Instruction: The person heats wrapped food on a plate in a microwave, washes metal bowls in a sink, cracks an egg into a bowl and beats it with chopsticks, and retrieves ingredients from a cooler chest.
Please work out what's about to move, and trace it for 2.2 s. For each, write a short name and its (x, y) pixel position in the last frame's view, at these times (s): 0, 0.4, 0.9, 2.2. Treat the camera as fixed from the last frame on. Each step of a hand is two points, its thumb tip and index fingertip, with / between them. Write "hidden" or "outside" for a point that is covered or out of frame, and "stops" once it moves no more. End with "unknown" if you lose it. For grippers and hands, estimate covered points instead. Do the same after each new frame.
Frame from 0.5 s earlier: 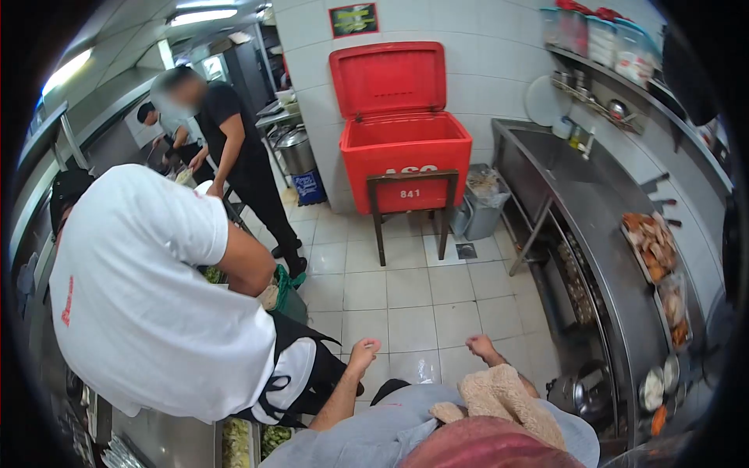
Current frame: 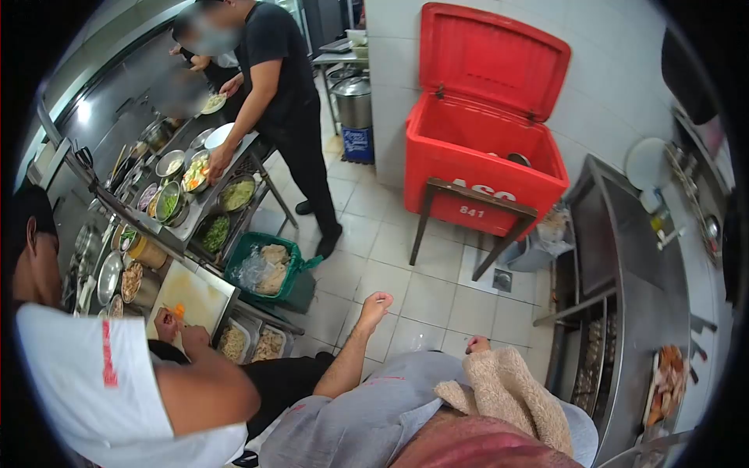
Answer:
left hand: (391, 298)/(390, 299) (368, 280)/(367, 282) (359, 250)/(357, 254) (413, 193)/(410, 198)
right hand: (465, 349)/(468, 346) (444, 226)/(444, 223) (404, 136)/(405, 133) (406, 138)/(404, 136)

